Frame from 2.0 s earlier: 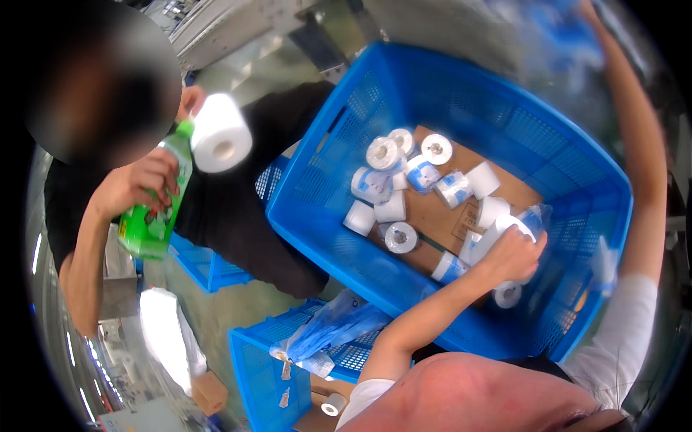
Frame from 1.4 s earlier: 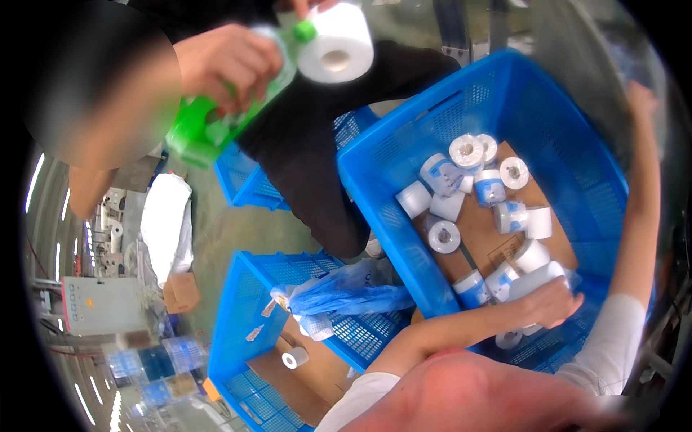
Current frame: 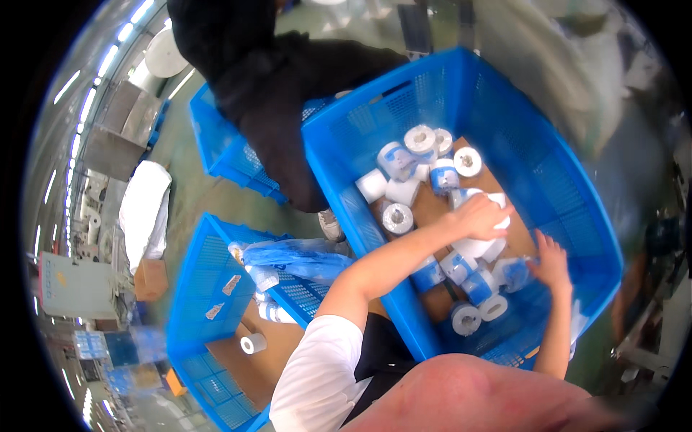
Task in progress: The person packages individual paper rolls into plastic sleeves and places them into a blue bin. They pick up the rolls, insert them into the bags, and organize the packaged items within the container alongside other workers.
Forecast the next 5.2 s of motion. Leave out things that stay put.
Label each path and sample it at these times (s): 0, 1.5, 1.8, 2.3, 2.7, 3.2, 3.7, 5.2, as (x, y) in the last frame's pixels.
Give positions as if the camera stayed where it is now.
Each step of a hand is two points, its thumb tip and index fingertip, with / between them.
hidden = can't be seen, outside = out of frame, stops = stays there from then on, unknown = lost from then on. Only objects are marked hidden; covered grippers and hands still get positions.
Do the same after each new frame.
white paper roll: (489, 213) (400, 216) stops
paper roll with blue-printed wrapper: (426, 273) (426, 273) (425, 278) (500, 228) (533, 224) (538, 229) (533, 231) (485, 195)
left hand: (503, 234)/(505, 212) (428, 248)/(424, 244) (426, 257)/(422, 248) (488, 209)/(489, 201) (524, 220)/(522, 192) (532, 245)/(534, 192) (520, 220)/(525, 194) (488, 152)/(489, 143)
right hand: (531, 264)/(539, 230) (533, 251)/(547, 221) (531, 252)/(547, 222) (527, 244)/(534, 222) (534, 230)/(532, 219) (541, 228)/(536, 221) (538, 233)/(545, 215) (521, 246)/(517, 243)

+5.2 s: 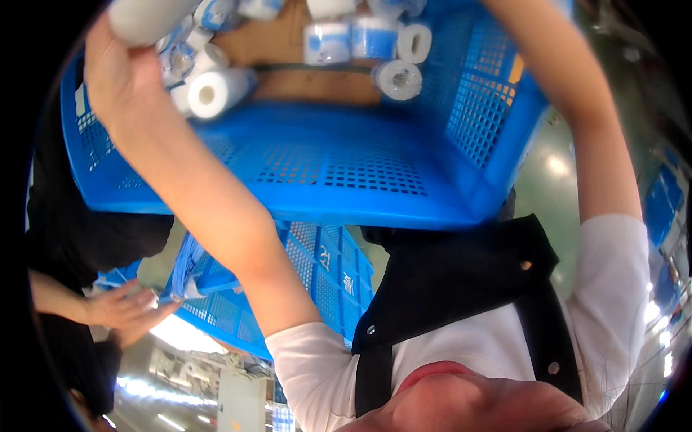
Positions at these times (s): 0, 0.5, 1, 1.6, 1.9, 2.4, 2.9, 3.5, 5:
paper roll with blue-printed wrapper: (151, 16) hidden hidden (267, 51) (273, 50) stops
paper roll with blue-printed wrapper: (328, 43) (310, 65) (327, 20) outside hidden outside hidden hidden hidden
bunch of clear and blue plastic wrappers: hidden hidden hidden outside outside (308, 4) outside outside outside
right hand: outside (325, 47)/(325, 18) outside outside outside outside outside unknown

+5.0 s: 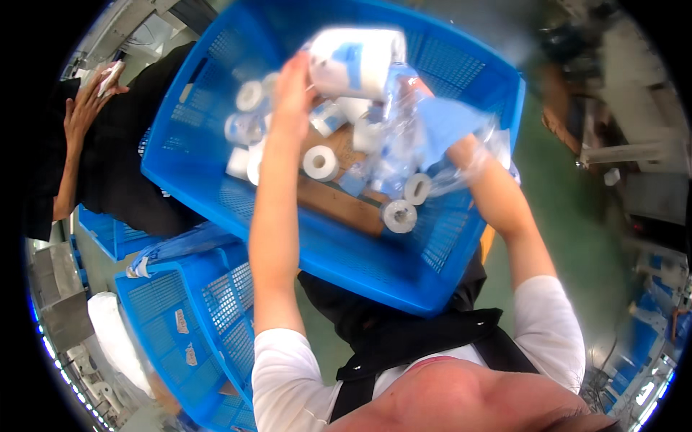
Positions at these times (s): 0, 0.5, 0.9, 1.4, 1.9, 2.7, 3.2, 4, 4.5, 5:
paper roll with blue-printed wrapper: (355, 63) (359, 85) (355, 100) (358, 54) (353, 54) (304, 154) (322, 159) stops
paper roll with blue-printed wrapper: (392, 177) (392, 177) (392, 177) (392, 177) (392, 177) (392, 177) (392, 151) (391, 84) (363, 73) (371, 74)
bunch of clear and blue plastic wrappers: (432, 135) (400, 143) (368, 171) (370, 126) (388, 108) (357, 77) (375, 93) (402, 120) (396, 132) (411, 135)
left hand: (310, 54)/(309, 51) (317, 68)/(315, 63) (328, 66)/(324, 51) (309, 60)/(303, 51) (310, 55)/(292, 38) (308, 159)/(307, 132) (362, 168)/(365, 153) (344, 81)/(345, 78) (324, 72)/(336, 67) (336, 81)/(331, 61)
right hand: (396, 72)/(379, 74) (393, 88)/(381, 64) (367, 104)/(375, 93) (397, 74)/(399, 59) (413, 58)/(405, 51) (458, 40)/(458, 38) unknown

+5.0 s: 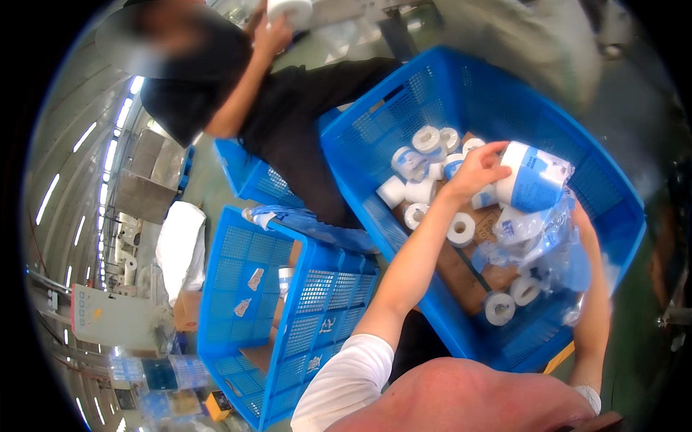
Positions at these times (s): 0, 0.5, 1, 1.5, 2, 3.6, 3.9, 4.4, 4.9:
paper roll with blue-printed wrapper: (533, 178) (536, 162) (498, 177) (492, 188) (518, 170) hidden hidden (457, 217) (457, 217)
paper roll with blue-printed wrapper: (484, 197) (484, 197) (484, 197) (484, 197) (484, 197) hidden hidden (508, 188) (544, 194)
bunch of clear and blue plastic wrappers: (541, 243) (539, 233) (531, 241) (530, 247) (533, 239) (582, 210) (550, 235) (549, 273) (538, 256)
left hand: (509, 174)/(508, 153) (532, 212)/(537, 186) (476, 140)/(489, 145) (482, 175)/(483, 152) (488, 156)/(484, 153) (462, 214)/(458, 198) (463, 221)/(456, 210) (485, 171)/(494, 173) (487, 154)/(494, 150)
right hand: (561, 191)/(551, 187) (545, 189)/(537, 176) (540, 198)/(536, 165) (537, 206)/(523, 175) (551, 189)/(554, 165) (610, 187)/(608, 187) (557, 196)/(557, 197) (556, 201)/(559, 197) (544, 198)/(538, 170)

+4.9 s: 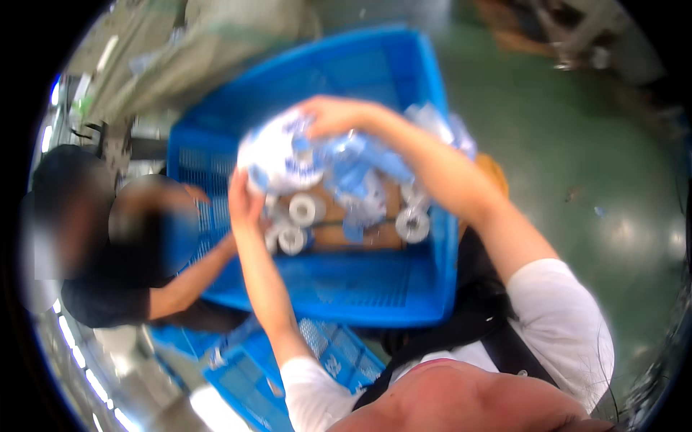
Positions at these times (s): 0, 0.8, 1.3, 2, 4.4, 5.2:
paper roll with blue-printed wrapper: (279, 153) (274, 170) (266, 105) (263, 156) (321, 205) (321, 205)
paper roll with blue-printed wrapper: (412, 225) (412, 225) (412, 225) (412, 225) (374, 226) (281, 158)
bunch of clear and blue plastic wrappers: (362, 173) (368, 183) (329, 163) (341, 171) (362, 155) (374, 163)
left hand: (243, 169)/(251, 153) (230, 164)/(228, 172) (235, 170)/(230, 160) (231, 163)/(235, 157) (371, 214)/(377, 199) (259, 163)/(254, 155)
right hand: (309, 138)/(284, 126) (309, 156)/(299, 152) (301, 120)/(295, 131) (314, 127)/(309, 129) (309, 98)/(313, 91) (316, 123)/(308, 117)

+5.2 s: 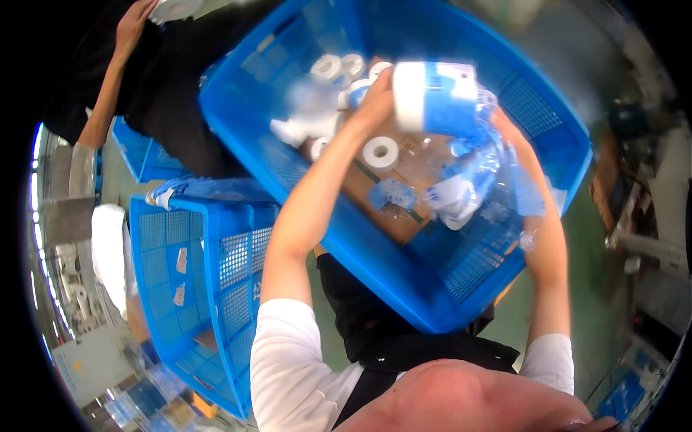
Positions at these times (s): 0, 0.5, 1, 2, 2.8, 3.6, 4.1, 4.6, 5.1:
paper roll with blue-printed wrapper: (435, 98) (461, 92) (449, 102) (442, 82) (440, 83) (442, 86) (421, 81) (366, 121) (338, 123)
bunch of clear and blue plastic wrappers: (481, 178) (484, 172) (476, 174) (455, 175) hidden (474, 184) (453, 178) (492, 152) (491, 149)
left hand: (419, 80)/(414, 68) (419, 64)/(426, 55) (419, 88)/(422, 64) (440, 98)/(443, 93) (434, 106)/(420, 65) (376, 53)/(412, 64) (389, 55)/(398, 59) (379, 126)/(362, 106) (385, 154)/(375, 133)
right hand: (483, 110)/(472, 95) (487, 108)/(483, 94) (483, 117)/(474, 94) (467, 114)/(453, 117) unknown

